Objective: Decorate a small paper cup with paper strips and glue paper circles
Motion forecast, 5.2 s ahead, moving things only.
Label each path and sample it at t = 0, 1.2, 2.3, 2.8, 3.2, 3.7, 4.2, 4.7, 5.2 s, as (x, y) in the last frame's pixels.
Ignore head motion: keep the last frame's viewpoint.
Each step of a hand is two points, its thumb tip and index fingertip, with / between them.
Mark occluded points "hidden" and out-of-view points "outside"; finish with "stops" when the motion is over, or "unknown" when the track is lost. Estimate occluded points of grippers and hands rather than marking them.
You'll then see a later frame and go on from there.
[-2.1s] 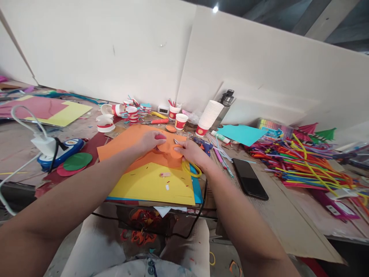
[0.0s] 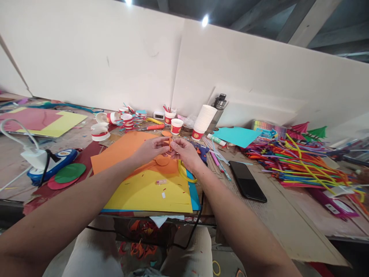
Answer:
orange paper circle: (171, 144) (168, 147) (164, 141) (164, 141) (159, 138) (160, 138) (160, 141) (160, 135) (160, 132)
blue hot glue gun: (200, 150) (200, 150) (199, 147) (201, 143) (196, 132) (186, 139) (186, 140) stops
left hand: (172, 149)/(172, 139) (168, 147)/(168, 147) (168, 149)/(166, 136) (167, 149)/(166, 135) (164, 145)/(160, 132) (164, 146)/(161, 132) (163, 141)/(161, 135) (160, 135)/(155, 133) (161, 133)/(160, 131)
right hand: (170, 142)/(171, 145) (170, 149)/(171, 149) (198, 145)/(202, 147) (202, 146)/(202, 147) (192, 148)/(192, 139) (182, 151)/(182, 144) (181, 150)/(181, 142) (182, 151)/(181, 145) (182, 150)/(182, 140)

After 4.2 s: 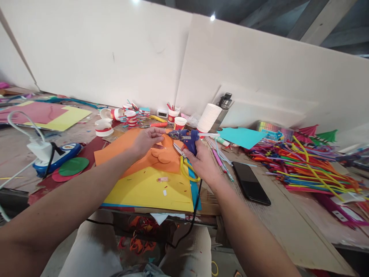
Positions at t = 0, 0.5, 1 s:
orange paper circle: (163, 138) (163, 133) (164, 129)
left hand: (166, 138)/(164, 133) (164, 132)/(159, 130) (164, 130)/(163, 128)

